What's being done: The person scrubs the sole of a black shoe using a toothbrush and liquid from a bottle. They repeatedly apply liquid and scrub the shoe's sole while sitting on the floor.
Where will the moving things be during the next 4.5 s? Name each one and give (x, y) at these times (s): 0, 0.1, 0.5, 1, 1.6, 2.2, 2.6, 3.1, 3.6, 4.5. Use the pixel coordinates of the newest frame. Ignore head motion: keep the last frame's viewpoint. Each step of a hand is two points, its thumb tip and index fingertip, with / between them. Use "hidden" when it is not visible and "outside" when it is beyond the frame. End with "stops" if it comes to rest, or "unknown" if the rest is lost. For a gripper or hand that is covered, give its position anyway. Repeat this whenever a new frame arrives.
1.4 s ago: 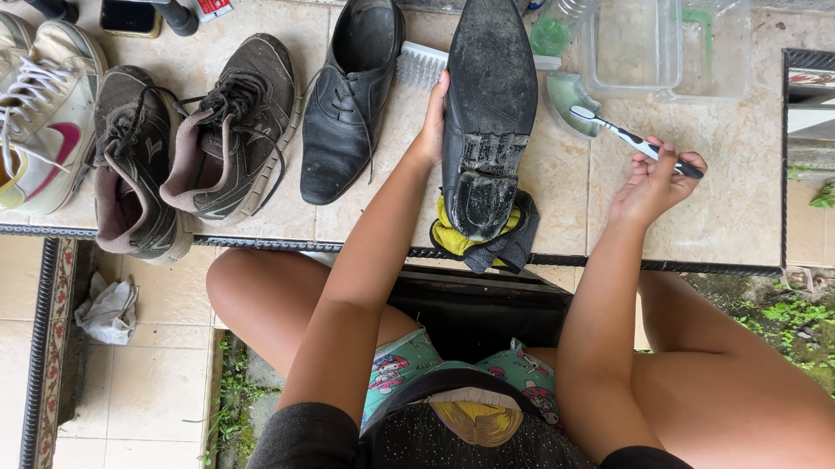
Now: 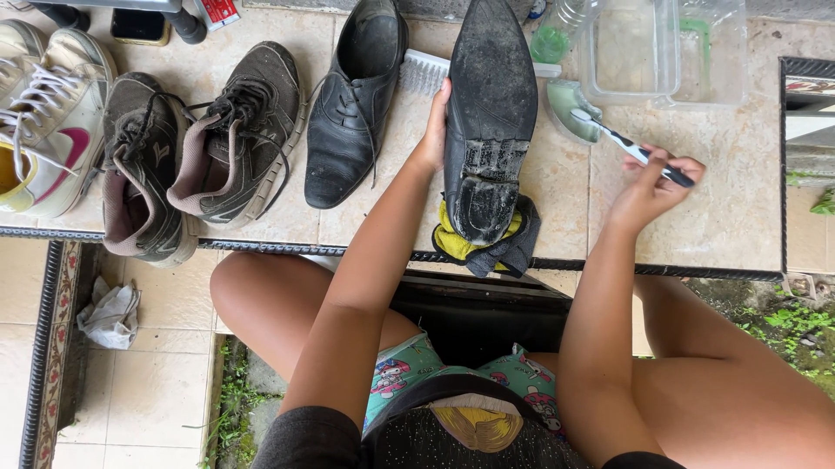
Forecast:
white and dark blue toothbrush: (631, 147) (619, 139) (617, 143) (623, 157) (575, 155) (577, 167) (576, 163) (576, 169) (575, 172) (596, 156)
right hand: (659, 148)/(668, 158) (649, 144)/(661, 154) (649, 146)/(660, 158) (667, 160)/(689, 162) (612, 155)/(632, 157) (622, 156)/(642, 157) (620, 156)/(640, 158) (624, 156)/(642, 160) (626, 158)/(640, 161) (639, 153)/(656, 155)

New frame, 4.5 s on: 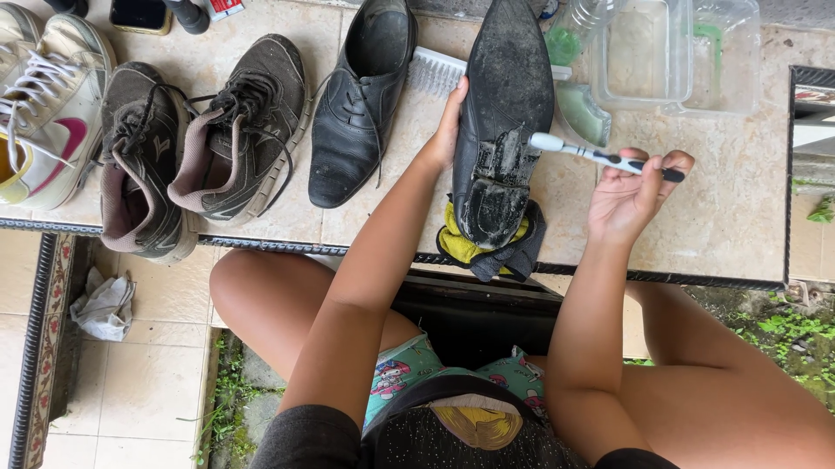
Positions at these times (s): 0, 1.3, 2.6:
white and dark blue toothbrush: (607, 159) (577, 150) (652, 145)
right hand: (651, 157)/(668, 160) (626, 144)/(633, 143) (685, 155)/(706, 160)

